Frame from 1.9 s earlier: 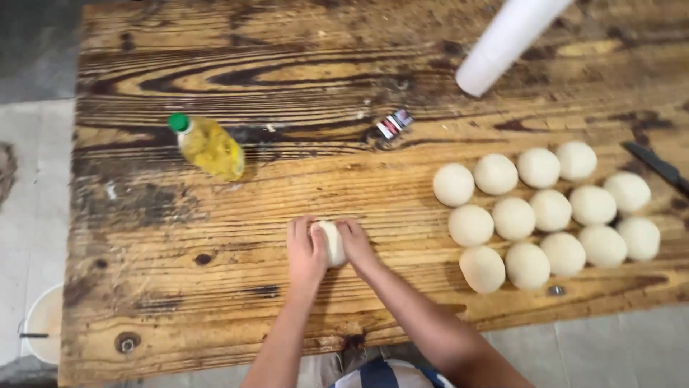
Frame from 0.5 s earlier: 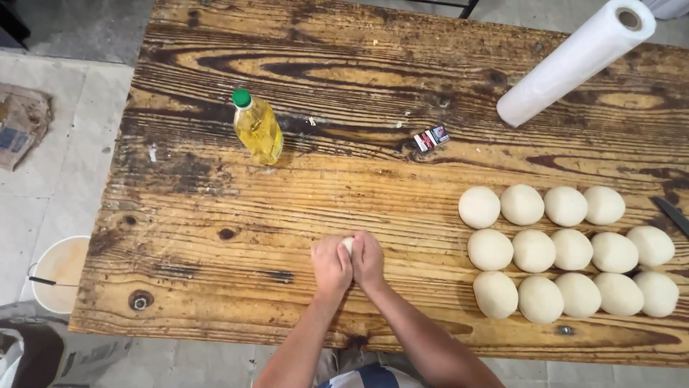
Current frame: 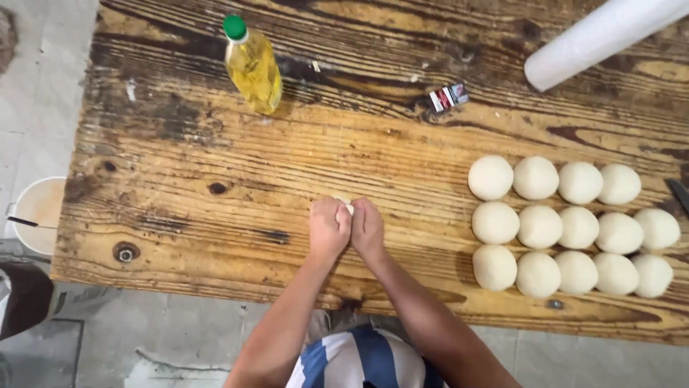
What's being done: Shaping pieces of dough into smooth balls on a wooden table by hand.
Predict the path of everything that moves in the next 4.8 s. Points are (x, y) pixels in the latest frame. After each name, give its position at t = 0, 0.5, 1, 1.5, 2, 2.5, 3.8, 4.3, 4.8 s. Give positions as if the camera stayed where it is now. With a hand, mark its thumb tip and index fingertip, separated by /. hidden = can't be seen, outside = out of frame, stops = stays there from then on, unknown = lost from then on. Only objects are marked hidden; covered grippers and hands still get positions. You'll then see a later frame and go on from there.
round pale dough ball: (347, 216) (344, 206) (344, 226) (350, 225) (361, 238) (361, 234) (363, 231) (390, 222) (370, 195)
left hand: (340, 199)/(343, 203) (331, 188)/(337, 190) (347, 203)/(349, 204) (350, 213)/(350, 212) (361, 225)/(364, 226) (360, 213)/(361, 213) (364, 220)/(366, 197) (381, 215)/(385, 197) (364, 198)/(370, 180)
right hand: (362, 199)/(352, 200) (352, 189)/(346, 190) (352, 199)/(345, 192) (364, 212)/(351, 207) (377, 215)/(369, 226) (372, 206)/(366, 209) (363, 222)/(368, 201) (387, 217)/(384, 200) (366, 200)/(362, 186)

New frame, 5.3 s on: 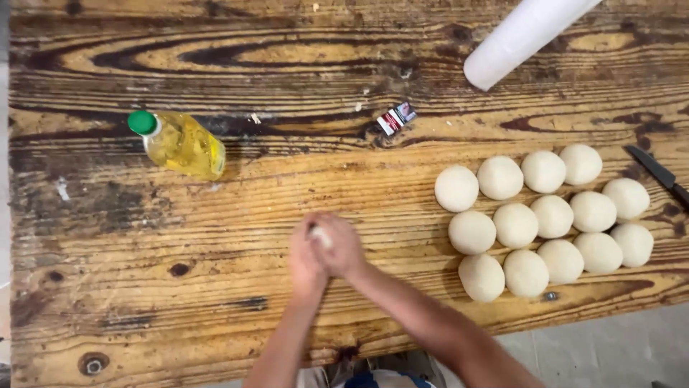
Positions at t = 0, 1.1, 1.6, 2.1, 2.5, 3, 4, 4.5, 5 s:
round pale dough ball: (322, 237) (332, 255) (329, 232) (305, 249) (305, 249) (315, 255) outside (643, 160) (634, 159)
left hand: (322, 244)/(322, 217) (325, 250)/(321, 223) (318, 233)/(319, 210) (181, 301)/(195, 272) (316, 237)/(295, 196) (324, 259)/(300, 236) (447, 315)/(433, 302) (389, 353)/(377, 343) (408, 346)/(392, 338)
right hand: (316, 242)/(314, 224) (320, 253)/(316, 234) (325, 235)/(320, 216) (380, 284)/(375, 261) (452, 301)/(440, 291) (476, 327)/(468, 320) outside/(681, 169) (636, 141)/(635, 137) (624, 150)/(632, 140)

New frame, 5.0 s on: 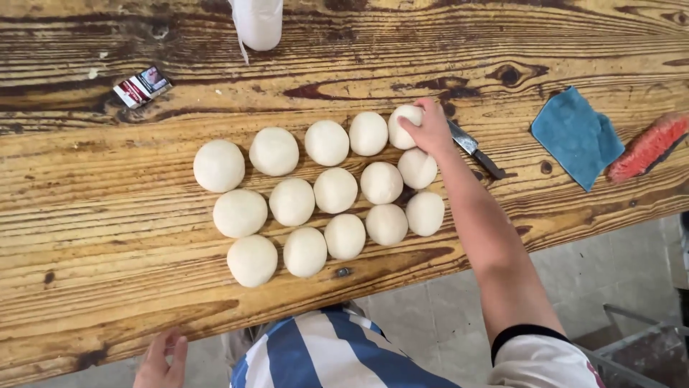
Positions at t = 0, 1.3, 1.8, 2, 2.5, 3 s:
left hand: (182, 338)/(177, 330) (278, 230)/(254, 196) (279, 236)/(253, 201) (274, 235)/(248, 200) (270, 237)/(251, 205) (234, 187)/(196, 139)
right hand: (399, 117)/(414, 107) (408, 193)/(419, 168) (398, 202)/(415, 171) (385, 221)/(398, 191) (290, 231)/(296, 193) (281, 238)/(280, 202)

